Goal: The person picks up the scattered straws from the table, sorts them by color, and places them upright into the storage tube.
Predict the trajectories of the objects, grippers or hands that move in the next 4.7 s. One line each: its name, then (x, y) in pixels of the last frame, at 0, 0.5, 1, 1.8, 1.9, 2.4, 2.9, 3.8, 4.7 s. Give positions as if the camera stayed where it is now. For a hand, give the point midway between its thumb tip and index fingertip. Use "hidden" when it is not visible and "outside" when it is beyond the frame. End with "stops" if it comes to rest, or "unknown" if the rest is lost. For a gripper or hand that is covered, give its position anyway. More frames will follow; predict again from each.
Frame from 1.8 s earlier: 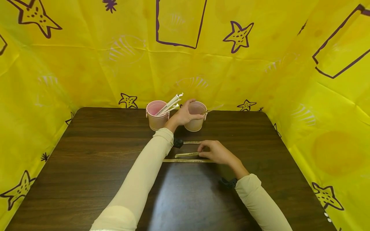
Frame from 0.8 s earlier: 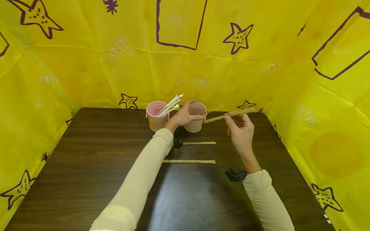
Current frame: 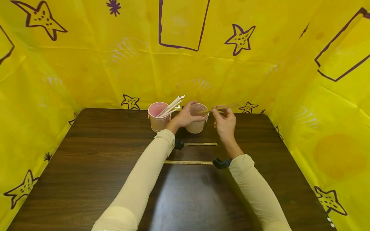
brown paper-wrapped straw: (219, 109) (211, 109) stops
brown paper-wrapped straw: (190, 162) (190, 162) (190, 162) (190, 162) (190, 162) (189, 163) (187, 167) (217, 152) (233, 111)
right hand: (213, 108) (206, 109) (207, 111) (187, 151) (185, 155) (181, 165) (185, 170) (211, 153) (228, 109)

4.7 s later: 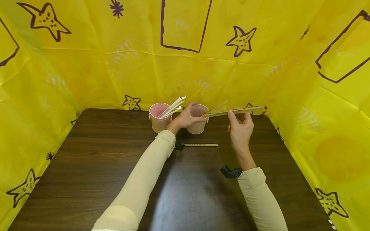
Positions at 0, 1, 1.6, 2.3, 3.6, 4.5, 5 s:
brown paper-wrapped straw: (234, 112) (214, 109) (213, 113) stops
brown paper-wrapped straw: (196, 145) (196, 145) (196, 145) (195, 145) (195, 152) (212, 133) (233, 113)
right hand: (229, 110) (208, 108) (209, 115) (191, 140) (186, 156) (208, 131) (238, 109)

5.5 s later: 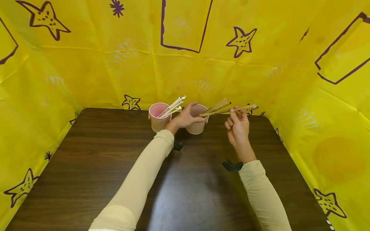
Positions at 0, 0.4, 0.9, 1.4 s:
brown paper-wrapped straw: (230, 110) (218, 108) (212, 109) (213, 109)
right hand: (233, 108) (217, 106) (209, 108) (212, 117)

